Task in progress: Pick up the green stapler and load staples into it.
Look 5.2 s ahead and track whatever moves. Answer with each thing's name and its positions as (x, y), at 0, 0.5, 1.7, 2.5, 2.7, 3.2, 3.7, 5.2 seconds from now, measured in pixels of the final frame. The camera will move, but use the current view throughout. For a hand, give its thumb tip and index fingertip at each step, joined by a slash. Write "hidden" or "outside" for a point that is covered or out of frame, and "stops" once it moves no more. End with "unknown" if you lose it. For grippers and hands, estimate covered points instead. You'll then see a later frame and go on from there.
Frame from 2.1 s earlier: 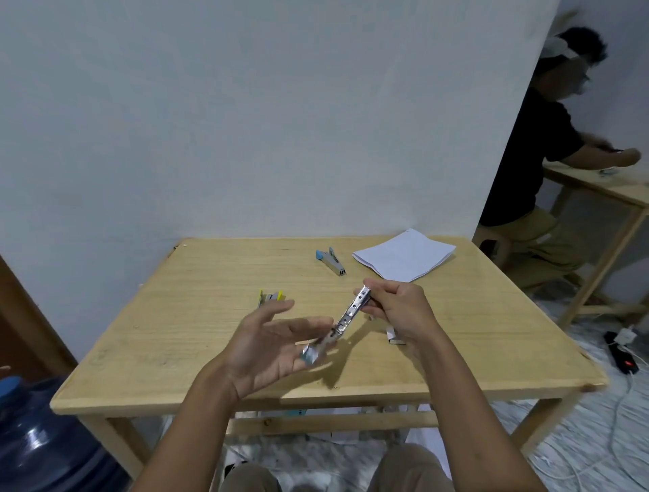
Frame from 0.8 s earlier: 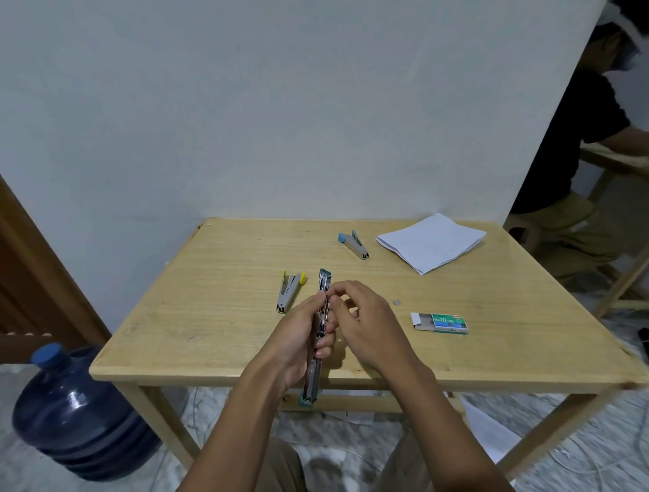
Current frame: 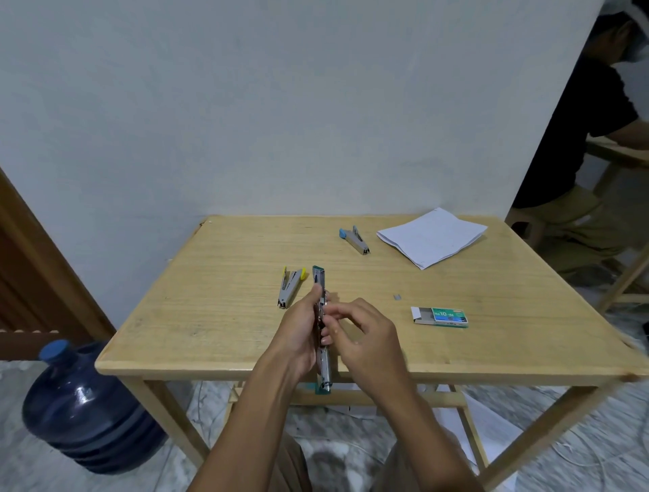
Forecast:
green stapler: (321, 330) (339, 290) (315, 309) (313, 302) (321, 316) (324, 322) (306, 320) (325, 322)
staple box: (441, 317) (441, 317) (441, 317) (441, 317) (441, 317) (441, 317) (441, 317) (476, 321)
left hand: (324, 284)/(335, 302) (344, 282)/(348, 299) (331, 273)/(332, 304) (330, 266)/(340, 279) (336, 282)/(342, 295) (334, 286)/(335, 303) (317, 282)/(323, 298) (435, 318)/(433, 315)
right hand: (329, 318)/(323, 309) (354, 297)/(335, 290) (344, 292)/(334, 283) (370, 290)/(356, 287) (371, 275)/(358, 286) (377, 286)/(372, 289) (333, 309)/(333, 311) (458, 312)/(459, 303)

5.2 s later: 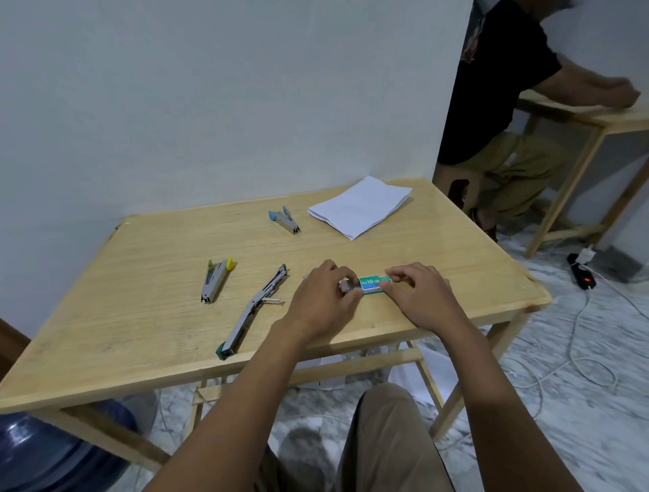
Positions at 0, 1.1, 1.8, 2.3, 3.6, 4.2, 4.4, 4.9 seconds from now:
staple box: (369, 284) (377, 282) (371, 284) (369, 284) (370, 285) (354, 291) stops
short strip of staples: hidden hidden hidden hidden hidden hidden (326, 276) (312, 270)
left hand: (361, 286)/(360, 283) (364, 278)/(363, 275) (341, 280)/(337, 281) (327, 280)/(326, 278) (353, 283)/(351, 277) (326, 284)/(334, 278) (326, 283)/(324, 274) (270, 262)/(264, 260)
right hand: (384, 276)/(385, 267) (379, 281)/(375, 269) (380, 280)/(375, 269) (380, 279)/(375, 268) (372, 281)/(367, 270) (330, 287)/(334, 282) (328, 281)/(331, 280) (315, 270)/(312, 265)

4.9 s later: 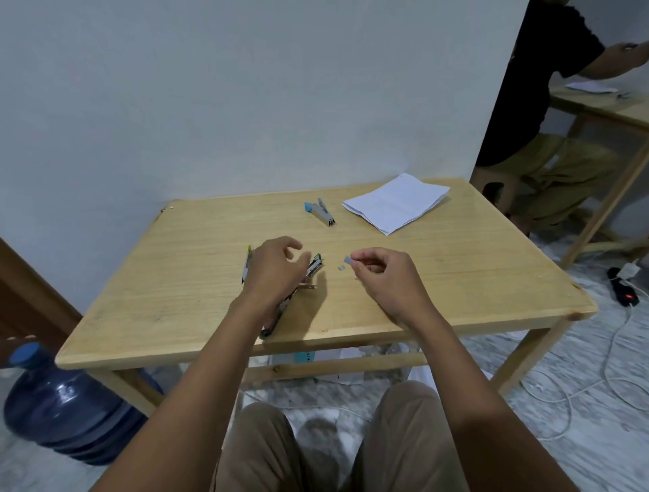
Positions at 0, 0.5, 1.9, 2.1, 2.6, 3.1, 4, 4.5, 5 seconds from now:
green stapler: (292, 294) (287, 294) (279, 300) (279, 300) (279, 304) (277, 305) (281, 306) (285, 308) (274, 276)
short strip of staples: (348, 261) (329, 273) (300, 269) (300, 272) hidden hidden hidden hidden hidden
left hand: (307, 250)/(300, 248) (304, 269)/(298, 285) (296, 267)/(305, 284) (297, 268)/(306, 285) (297, 273)/(308, 283) (292, 274)/(307, 284) (293, 277)/(306, 283) (297, 279)/(312, 284) (272, 251)/(281, 253)
right hand: (352, 261)/(349, 256) (336, 270)/(327, 265) (306, 268)/(299, 269) (305, 268)/(298, 269) (298, 269)/(304, 263) (313, 279)/(300, 267) (306, 279)/(303, 277) (306, 282)/(304, 270) (272, 328)/(278, 291)

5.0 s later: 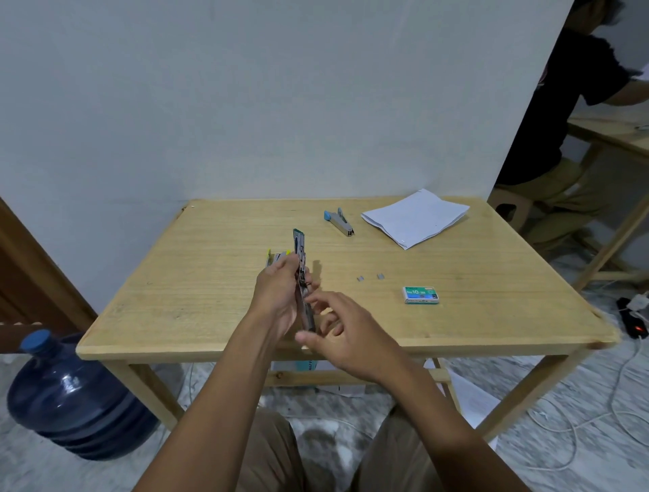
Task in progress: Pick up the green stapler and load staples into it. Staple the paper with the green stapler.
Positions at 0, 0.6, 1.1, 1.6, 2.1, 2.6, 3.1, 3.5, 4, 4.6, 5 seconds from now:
green stapler: (303, 281) (331, 275) (336, 279) (389, 272) (468, 242) (481, 242) (472, 228) (436, 240) (431, 244) (430, 252) (421, 260)
folded white paper: (415, 217) (415, 217) (415, 217) (415, 217) (423, 216) (424, 220) (409, 216) (353, 249) (345, 256) (358, 246) (349, 241)
left hand: (297, 256)/(306, 259) (323, 275)/(336, 274) (334, 278)/(345, 281) (337, 252)/(339, 265) (399, 212)/(381, 201) (399, 203)/(396, 203) (368, 209)/(365, 210) (323, 232)/(341, 236) (300, 226)/(317, 231) (329, 256)/(333, 242) (321, 254)/(329, 250)
right hand: (297, 333)/(303, 296) (343, 260)/(351, 236) (343, 252)/(329, 263) (382, 239)/(374, 254) (447, 229)/(454, 250) (462, 229)/(467, 249) (441, 215)/(450, 226) (408, 238)/(402, 238) (399, 238)/(396, 246) (395, 238)/(392, 244) (389, 247)/(401, 262)

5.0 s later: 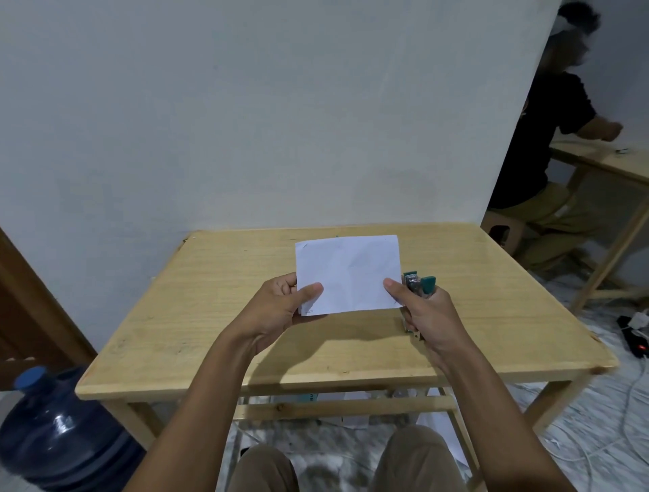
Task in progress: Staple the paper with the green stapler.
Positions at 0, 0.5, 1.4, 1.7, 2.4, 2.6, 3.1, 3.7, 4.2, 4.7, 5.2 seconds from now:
green stapler: (419, 290) (425, 287) (350, 339) (350, 340) (348, 341) (347, 342) (346, 345) (345, 346) (350, 341) stops
folded white paper: (349, 275) (347, 283) (342, 247) (342, 250) (347, 258) (350, 261) (347, 258) (349, 260) (342, 258) (330, 264) (332, 263)
left hand: (321, 287)/(329, 282) (320, 302)/(323, 315) (333, 285)/(338, 296) (334, 282)/(335, 304) (333, 290)/(334, 310) (334, 295)/(335, 311) (333, 297)/(327, 315) (338, 301)/(333, 315) (340, 303)/(341, 310) (327, 291)/(334, 309) (326, 290)/(329, 305)
right hand: (387, 278)/(400, 293) (393, 277)/(396, 279) (351, 303)/(334, 327) (352, 304)/(334, 322) (352, 303)/(329, 318) (352, 304)/(327, 316) (349, 306)/(329, 330) (347, 306)/(319, 314) (351, 300)/(323, 308) (343, 301)/(330, 308) (343, 298)/(332, 303)

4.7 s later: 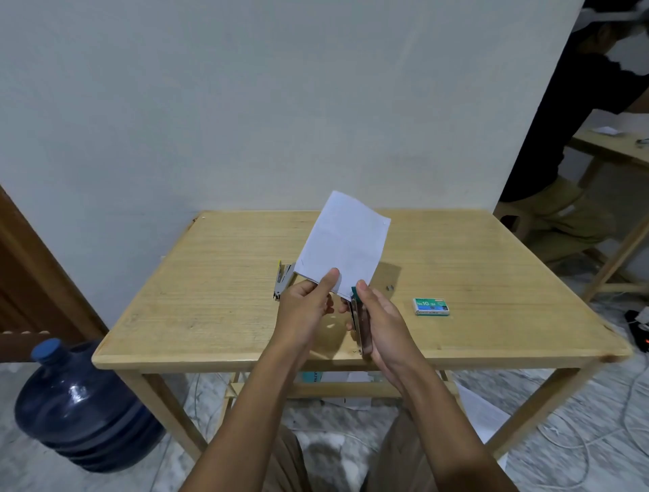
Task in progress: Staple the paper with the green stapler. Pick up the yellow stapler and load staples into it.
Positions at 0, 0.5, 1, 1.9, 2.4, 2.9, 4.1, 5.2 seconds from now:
green stapler: (360, 321) (362, 318) (388, 305) (450, 273) (492, 271) (478, 271) (325, 237) (318, 236)
folded white paper: (344, 243) (345, 243) (331, 238) (378, 249) (421, 238) (434, 242) (428, 235) (428, 235)
left hand: (339, 271)/(345, 289) (337, 270)/(340, 286) (321, 260)/(328, 267) (349, 256)/(352, 269) (392, 234)/(384, 241) (435, 257)/(420, 246) (294, 272)/(275, 270) (292, 272)/(273, 268)
right hand: (355, 281)/(341, 288) (355, 279)/(343, 284) (377, 268)/(370, 296) (421, 256)/(424, 262) (466, 256)/(468, 260) (471, 258)/(466, 262) (325, 239)/(334, 252) (324, 247)/(324, 239)

